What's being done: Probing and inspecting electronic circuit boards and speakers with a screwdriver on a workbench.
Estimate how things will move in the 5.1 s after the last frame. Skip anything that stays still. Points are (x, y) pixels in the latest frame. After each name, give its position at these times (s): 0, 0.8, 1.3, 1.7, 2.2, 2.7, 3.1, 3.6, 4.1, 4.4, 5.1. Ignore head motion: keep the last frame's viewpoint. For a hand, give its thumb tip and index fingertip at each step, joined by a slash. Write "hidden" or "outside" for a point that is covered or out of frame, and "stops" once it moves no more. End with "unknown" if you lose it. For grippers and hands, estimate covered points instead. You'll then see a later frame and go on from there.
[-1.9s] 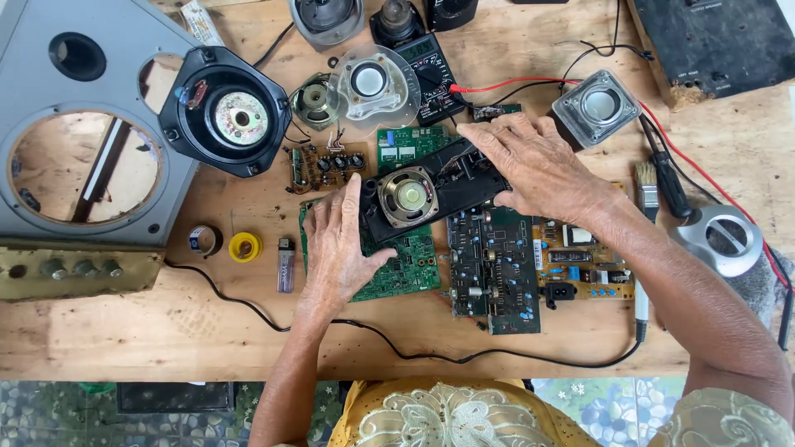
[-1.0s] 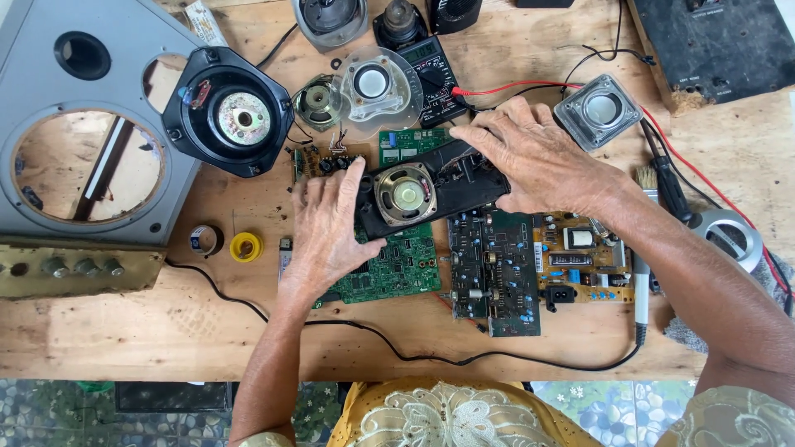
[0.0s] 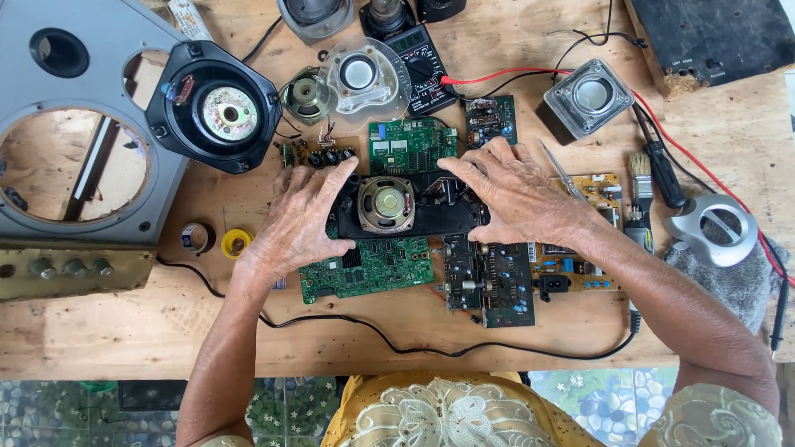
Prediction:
clear-handled screwdriver: (563, 178) (563, 178) (563, 178) (563, 178) (563, 178) (563, 178) (563, 178) (563, 178) (563, 178) (563, 178) (583, 195)
left hand: (347, 247)/(349, 161) (352, 252)/(343, 162) (530, 300)/(546, 287) (604, 317)/(651, 306) (526, 277)/(549, 264) (433, 267)/(449, 252) (439, 272)/(452, 257) (438, 269)/(451, 259) (421, 268)/(432, 258) (412, 277)/(421, 266) (410, 298)/(418, 284)
right hand: (478, 238)/(447, 159) (491, 250)/(465, 154) (460, 324)/(474, 310) (415, 356)/(420, 348) (424, 369)/(412, 367) (688, 234)/(695, 227) (674, 251)/(682, 243) (646, 279)/(669, 262) (643, 241)/(655, 231) (602, 213)/(609, 211) (600, 215)/(613, 215)

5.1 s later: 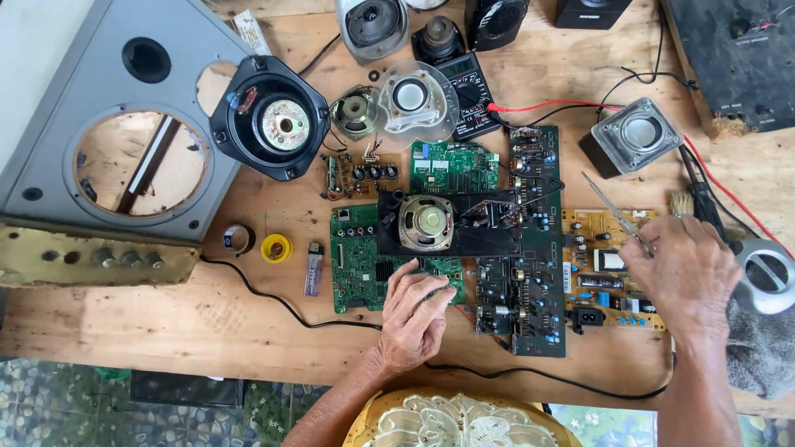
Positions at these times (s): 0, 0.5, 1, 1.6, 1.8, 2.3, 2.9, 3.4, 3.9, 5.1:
black panel with small speaker: (450, 225) (450, 225) (450, 225) (450, 225) (450, 225) (450, 225) (450, 225) (444, 223) (445, 226) (388, 216)
clear-handled screwdriver: (622, 219) (510, 290) (468, 320) (481, 187) (474, 182) (521, 164) (489, 190) (584, 190) (582, 186) (462, 239)
left hand: (443, 304)/(454, 291) (467, 319)/(468, 283) (441, 302)/(458, 303) (392, 255)/(357, 217) (393, 236)/(363, 203) (385, 253)/(376, 238) (384, 266)/(368, 239) (389, 264)/(375, 245) (386, 258)/(381, 249) (314, 219)/(351, 187)
right hand: (638, 239)/(652, 241) (546, 311)/(552, 289) (456, 348)/(457, 335) (469, 198)/(464, 190) (466, 184)/(456, 180) (547, 143)/(516, 152) (483, 220)/(485, 181) (492, 228)/(485, 191) (499, 221)/(489, 203) (447, 229)/(437, 211)

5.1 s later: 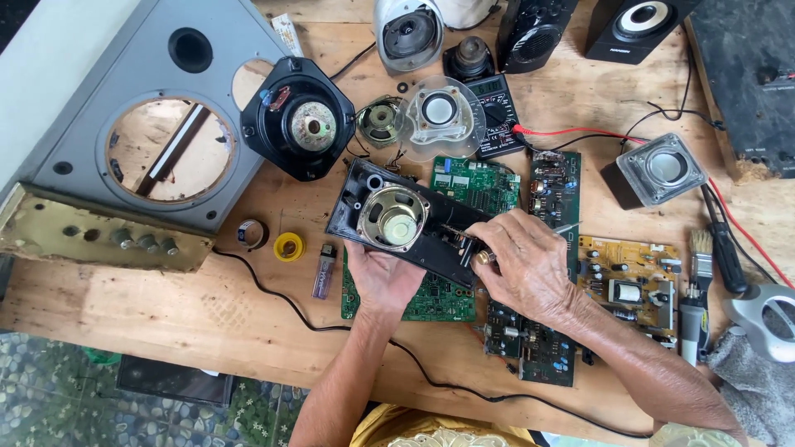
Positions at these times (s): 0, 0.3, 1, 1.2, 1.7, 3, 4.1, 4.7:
black panel with small speaker: (411, 227) (404, 220) (361, 216) (362, 218) (360, 221) (362, 225) (369, 238) (373, 231)
clear-handled screwdriver: (488, 256) (491, 250) (479, 253) (489, 253) (512, 224) (501, 248) (474, 214) (474, 226)
left hand: (345, 223)/(384, 195) (317, 225)/(389, 166) (283, 225)/(361, 161) (282, 227)/(359, 164) (285, 227)/(356, 168) (292, 232)/(349, 180) (294, 226)/(384, 174) (294, 219)/(375, 168)
right hand: (477, 245)/(470, 226) (476, 242)/(472, 227) (467, 259)/(456, 227) (473, 254)/(465, 249) (495, 228)/(496, 235) (502, 253)/(489, 242) (440, 208)/(422, 193) (448, 226)/(432, 217)

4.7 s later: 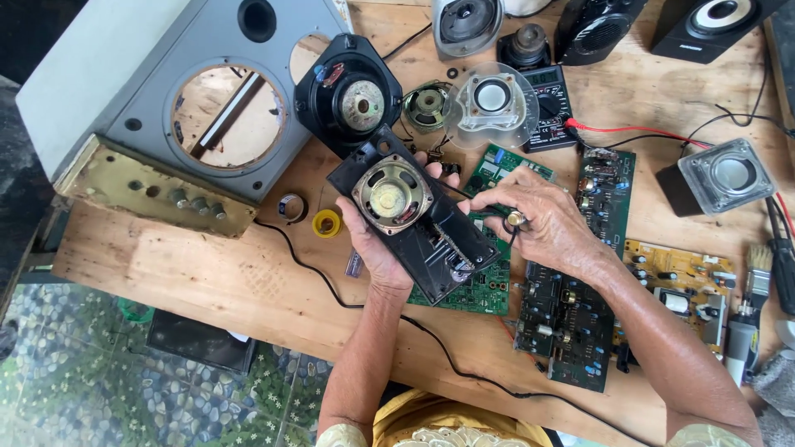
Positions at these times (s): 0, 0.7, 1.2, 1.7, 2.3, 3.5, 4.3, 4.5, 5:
clear-handled screwdriver: (515, 219) (508, 269) (535, 265) (627, 237) (493, 262) (476, 257) (458, 253) (469, 256) (465, 259)
left hand: (335, 195)/(420, 151) (323, 196)/(395, 156) (323, 208)/(405, 154) (329, 207)/(407, 155) (341, 216)/(413, 164) (341, 226)/(406, 169) (347, 218)/(414, 172) stops
right hand: (488, 216)/(472, 206) (496, 252)/(486, 245) (523, 263)/(512, 250) (587, 244)/(585, 209) (490, 284)/(496, 261) (479, 268)/(472, 250) (470, 264)/(460, 253) (472, 268)/(469, 246) (474, 270)/(471, 254)

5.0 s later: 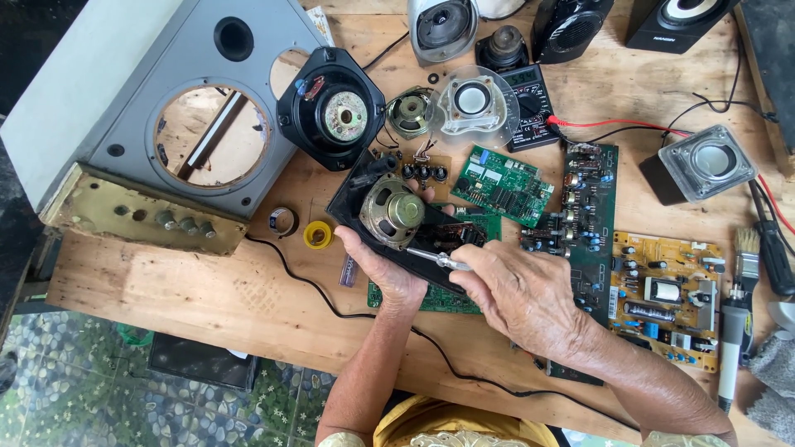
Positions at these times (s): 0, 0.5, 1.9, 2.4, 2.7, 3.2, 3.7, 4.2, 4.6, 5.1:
black panel with small speaker: (406, 225) (409, 225) (408, 226) (417, 228) (425, 227) (425, 227) (427, 230) (420, 226) (424, 224) (430, 226)
clear-handled screwdriver: (452, 263) (448, 254) (459, 253) (461, 260) (467, 263) (480, 257) (483, 255) (468, 258) (468, 262) (477, 261)
left hand: (331, 228)/(391, 179) (339, 223)/(401, 176) (346, 219)/(408, 178) (366, 221)/(412, 181) (384, 224)/(417, 182) (378, 224)/(424, 180) (389, 231)/(428, 180) (382, 221)/(418, 180) (391, 228)/(422, 181) (401, 225)/(436, 190)
right hand: (461, 274)/(457, 258) (464, 260)/(454, 253) (472, 258)/(467, 248) (478, 267)/(476, 258) (486, 270)/(483, 260) (497, 260)/(498, 250) (497, 255)/(497, 251) (484, 266)/(485, 256) (485, 266)/(486, 259) (495, 264)/(494, 254)

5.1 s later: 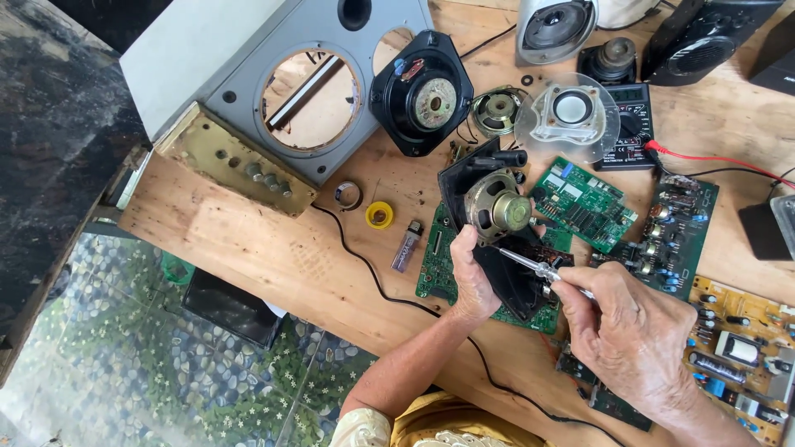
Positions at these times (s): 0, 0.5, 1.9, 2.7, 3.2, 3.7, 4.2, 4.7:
black panel with small speaker: (499, 228) (499, 227) (491, 222) (485, 223) stops
clear-handled screwdriver: (549, 273) (539, 274) (585, 285) (536, 268) (546, 268) (544, 266) (549, 259) (554, 260)
left hand: (471, 221)/(512, 193) (467, 221)/(508, 191) (451, 216)/(490, 182) (447, 217)/(490, 181) (449, 220)/(494, 183) (451, 218)/(490, 189) (455, 222)/(485, 206) (450, 218)/(492, 196)
right hand: (568, 281)/(572, 270) (555, 291)/(561, 276) (594, 295)/(615, 285) (539, 280)/(545, 270) (555, 274)/(560, 267) (555, 272)/(567, 263) (556, 271)/(564, 250) (572, 275)/(571, 256)

